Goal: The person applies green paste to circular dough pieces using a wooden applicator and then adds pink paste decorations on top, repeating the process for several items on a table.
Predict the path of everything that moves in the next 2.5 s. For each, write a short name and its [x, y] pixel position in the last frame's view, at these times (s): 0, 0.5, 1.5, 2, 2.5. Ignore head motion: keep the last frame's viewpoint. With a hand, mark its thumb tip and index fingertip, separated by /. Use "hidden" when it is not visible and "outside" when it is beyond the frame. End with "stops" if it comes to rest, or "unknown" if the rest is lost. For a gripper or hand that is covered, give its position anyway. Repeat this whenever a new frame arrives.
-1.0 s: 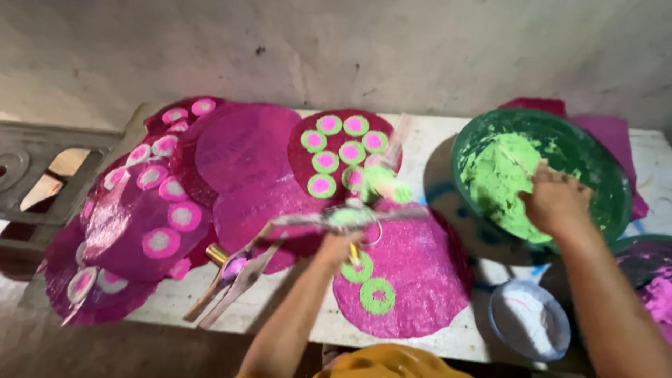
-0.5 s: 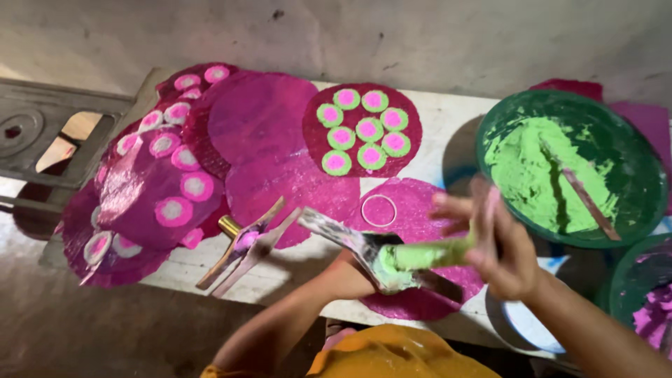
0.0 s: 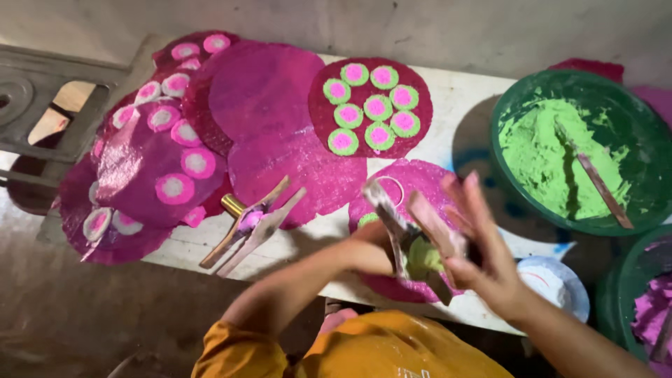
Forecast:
wooden press with green dough: [422, 255] [534, 254] [503, 248] [494, 242] [504, 251]
round magenta plastic sheet with two green dough rings: [410, 215] [427, 231] [396, 219] [393, 217] [396, 223]
thin white ring: [388, 192] [388, 192] [388, 192] [344, 214] [349, 222]
left hand: [423, 272]/[423, 251] [381, 165]/[385, 161] [338, 212]/[335, 202] [336, 230]/[336, 228] [399, 294]/[402, 292]
right hand: [456, 272]/[462, 211] [509, 317]/[523, 273] [482, 304]/[481, 268] [476, 304]/[476, 267] [482, 309]/[486, 268]

